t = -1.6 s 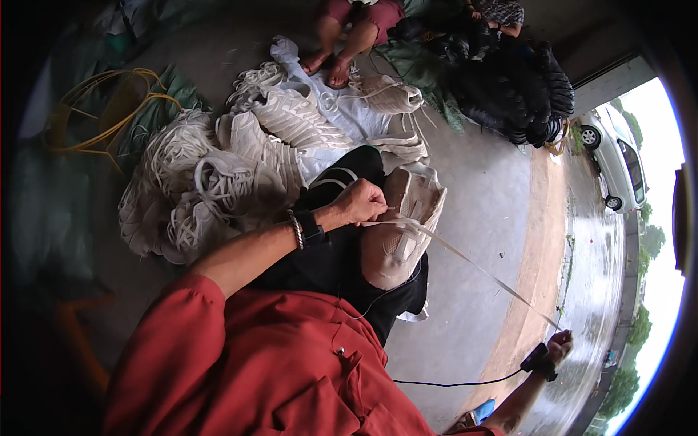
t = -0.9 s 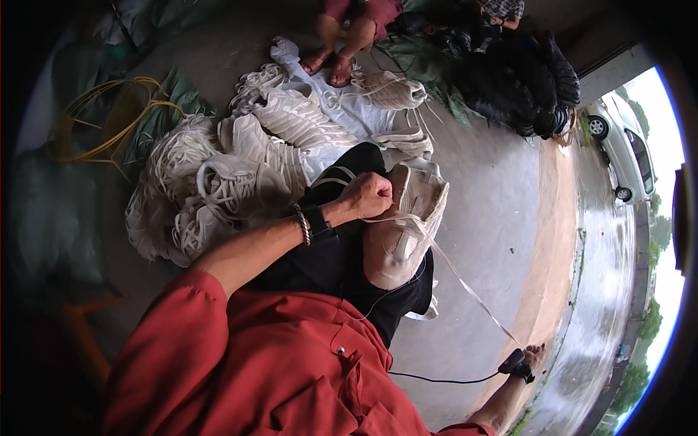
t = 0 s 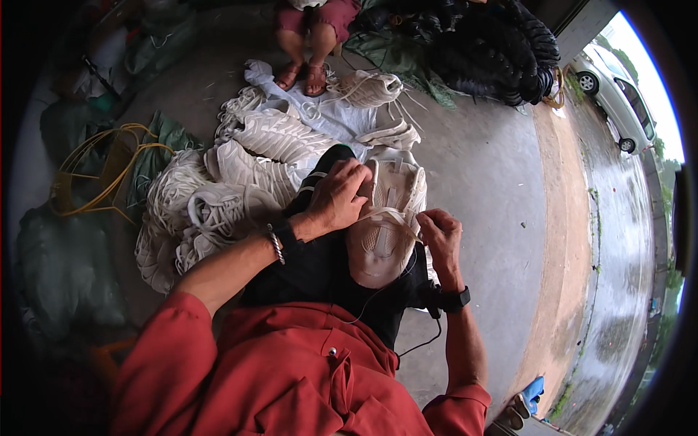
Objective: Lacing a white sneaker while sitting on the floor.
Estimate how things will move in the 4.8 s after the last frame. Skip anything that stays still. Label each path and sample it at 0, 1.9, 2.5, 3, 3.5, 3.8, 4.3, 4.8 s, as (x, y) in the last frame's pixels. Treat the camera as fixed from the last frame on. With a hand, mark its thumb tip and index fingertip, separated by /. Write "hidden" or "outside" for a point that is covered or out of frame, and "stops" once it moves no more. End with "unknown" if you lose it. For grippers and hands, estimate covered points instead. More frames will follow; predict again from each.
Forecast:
white shoelace: (389, 217) (407, 211) (399, 215) (398, 218) (380, 196) (382, 198) (384, 205) (382, 204)
left hand: (361, 195)/(365, 182) (397, 200)/(393, 205) (408, 214)/(405, 220) (398, 200)/(395, 200) (288, 164)/(288, 167) (292, 151)/(296, 153) (156, 174)/(161, 176) (352, 222)/(354, 210)
right hand: (421, 216)/(417, 220) (423, 199)/(422, 192) (417, 208)/(410, 190) (418, 210)/(418, 199) (348, 213)/(339, 200) (514, 167)/(502, 174) (482, 184)/(472, 181) (407, 203)/(405, 197)

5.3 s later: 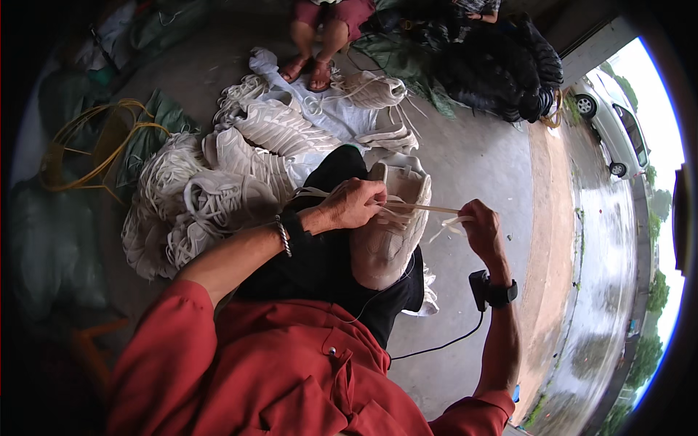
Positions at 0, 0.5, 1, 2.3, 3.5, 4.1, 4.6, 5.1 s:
left hand: (379, 207)/(379, 201) (383, 203)/(377, 200) (378, 203)/(379, 198) (363, 194)/(365, 186) (361, 183)/(355, 188) (342, 161)/(350, 146) (368, 198)/(366, 204) (371, 193)/(369, 194)
right hand: (464, 216)/(463, 213) (406, 225)/(403, 214) (410, 222)/(408, 217) (421, 216)/(424, 212) (417, 214)/(414, 210) (536, 234)/(530, 217) (565, 305)/(565, 307) (532, 303)/(534, 297)

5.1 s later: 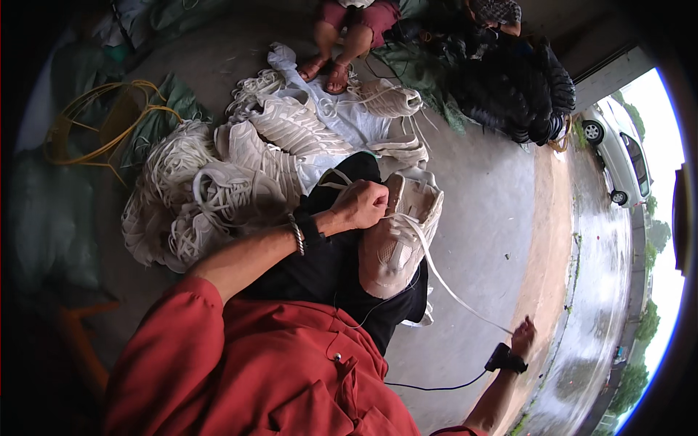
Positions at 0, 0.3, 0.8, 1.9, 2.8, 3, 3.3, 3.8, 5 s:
white shoelace: (405, 221) (407, 226) (405, 227) (383, 217) (383, 218) (382, 220) (376, 223) (387, 221) (386, 220)
right hand: (524, 321)/(526, 315) (459, 237)/(454, 236) (434, 225)/(429, 233) (392, 207)/(390, 200) (388, 210)/(389, 205) (390, 213)/(390, 207) stops

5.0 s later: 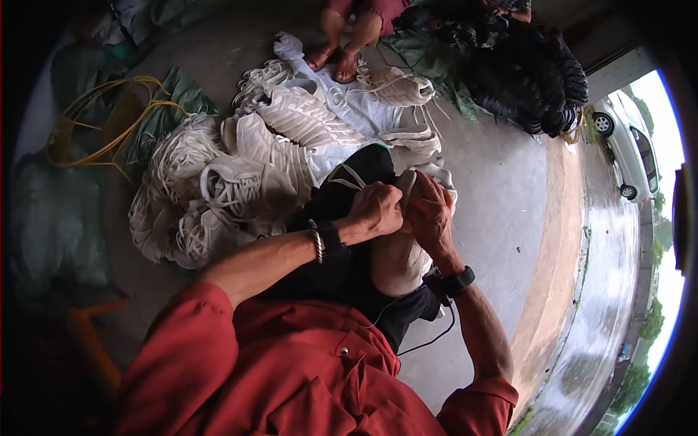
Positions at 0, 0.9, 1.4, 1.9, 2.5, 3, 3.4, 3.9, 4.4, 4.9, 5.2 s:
white sneaker: (409, 230) (431, 251) (427, 249) (417, 239) (417, 237) (416, 235) (422, 235) (417, 229) (415, 235) (417, 235) (425, 237)
white shoelace: (402, 216) (425, 242) (423, 241) (419, 229) (405, 222) (407, 216) (435, 230) (432, 233) (424, 234) (427, 233) (421, 221)
left hand: (393, 203)/(389, 205) (426, 232)/(416, 239) (423, 229)/(415, 232) (409, 222)/(406, 219) (397, 210)/(398, 209) (398, 204)/(407, 201) (439, 223)/(451, 209) (457, 310)/(451, 302) (434, 219)/(445, 220) (433, 216)/(430, 207) (375, 186)/(372, 190)
right hand: (409, 209)/(408, 202) (441, 242)/(443, 236) (436, 240)/(438, 232) (420, 226)/(421, 218) (413, 223)/(412, 213) (408, 214)/(407, 206) (457, 233)/(460, 230) (447, 228)/(444, 214) (449, 229)/(451, 220) (450, 231)/(452, 225) (444, 202)/(442, 196)

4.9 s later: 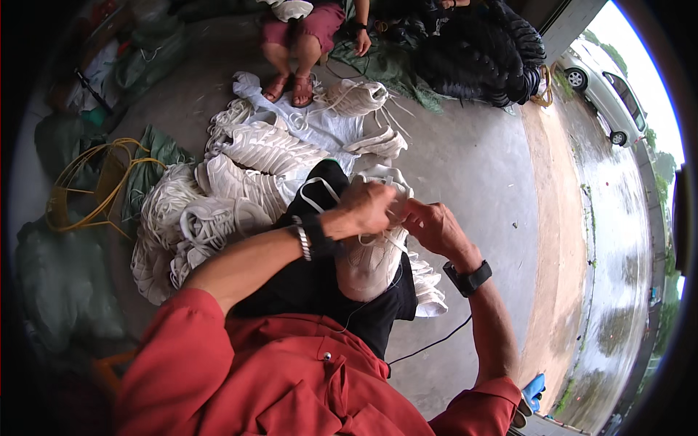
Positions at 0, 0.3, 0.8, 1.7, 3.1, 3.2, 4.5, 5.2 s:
white shoelace: (384, 229) (369, 218) (379, 218) (376, 218) (378, 220) (378, 220) (379, 226) (372, 216)
left hand: (388, 211)/(382, 204) (320, 196)/(317, 200) (376, 200)/(368, 192) (375, 210)/(369, 202) (364, 202)/(364, 199) (362, 204)/(363, 200) (370, 206)/(371, 198) (350, 193)/(351, 185)
right hand: (407, 221)/(406, 215) (385, 194)/(382, 189) (399, 207)/(399, 206) (386, 210)/(384, 195) (400, 198)/(399, 184) (400, 198)/(399, 184) (392, 208)/(390, 201) (396, 208)/(398, 202)

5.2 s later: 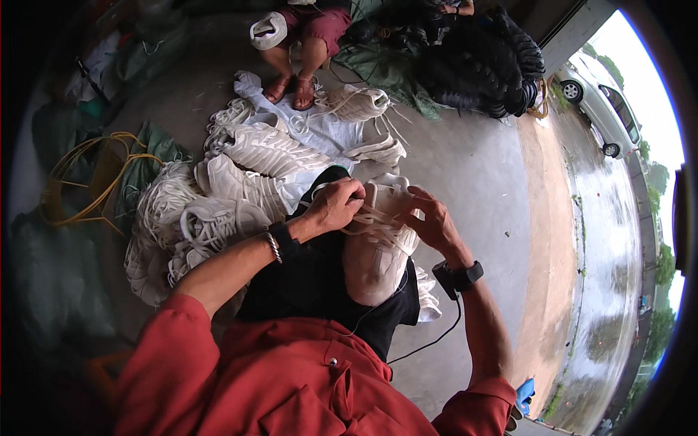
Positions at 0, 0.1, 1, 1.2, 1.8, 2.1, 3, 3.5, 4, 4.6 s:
left hand: (360, 200)/(361, 192) (360, 203)/(361, 194) (373, 215)/(376, 212) (350, 206)/(350, 203) (358, 213)/(362, 204) (372, 219)/(372, 215) (362, 218)/(361, 214) (350, 186)/(358, 199) (283, 175)/(288, 180) (159, 191)/(159, 192)
right hand: (404, 217)/(407, 211) (403, 216)/(406, 210) (460, 198)/(455, 197) (493, 210)/(487, 211) (495, 255)/(499, 248) (413, 230)/(411, 223) (423, 221)/(427, 221) (482, 204)/(483, 193) (533, 281)/(528, 277) (416, 221)/(413, 221)

